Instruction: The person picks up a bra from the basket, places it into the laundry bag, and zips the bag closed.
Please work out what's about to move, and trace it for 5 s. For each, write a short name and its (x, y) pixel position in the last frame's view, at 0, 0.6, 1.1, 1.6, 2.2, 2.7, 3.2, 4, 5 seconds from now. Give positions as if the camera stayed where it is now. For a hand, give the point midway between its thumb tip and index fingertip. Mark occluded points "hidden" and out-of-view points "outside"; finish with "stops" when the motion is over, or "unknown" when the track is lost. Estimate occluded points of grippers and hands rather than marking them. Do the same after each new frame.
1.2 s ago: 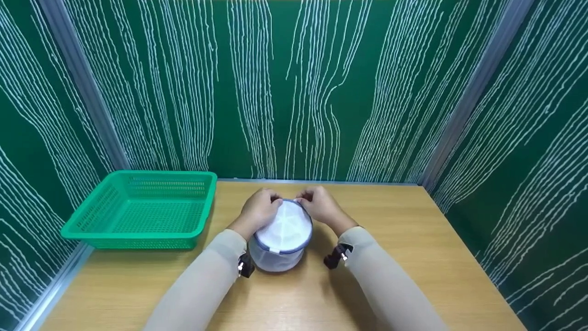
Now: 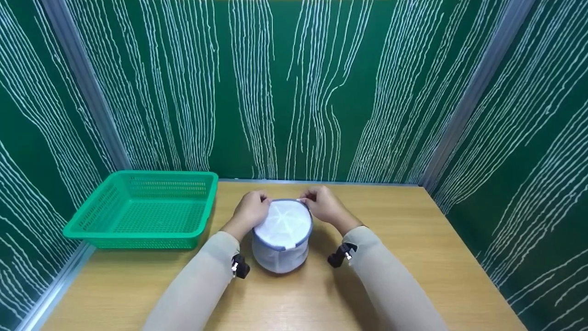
left hand: (282, 200) (287, 197) (298, 199) (293, 200) (282, 203) (286, 198) (288, 198) (290, 198) (283, 197)

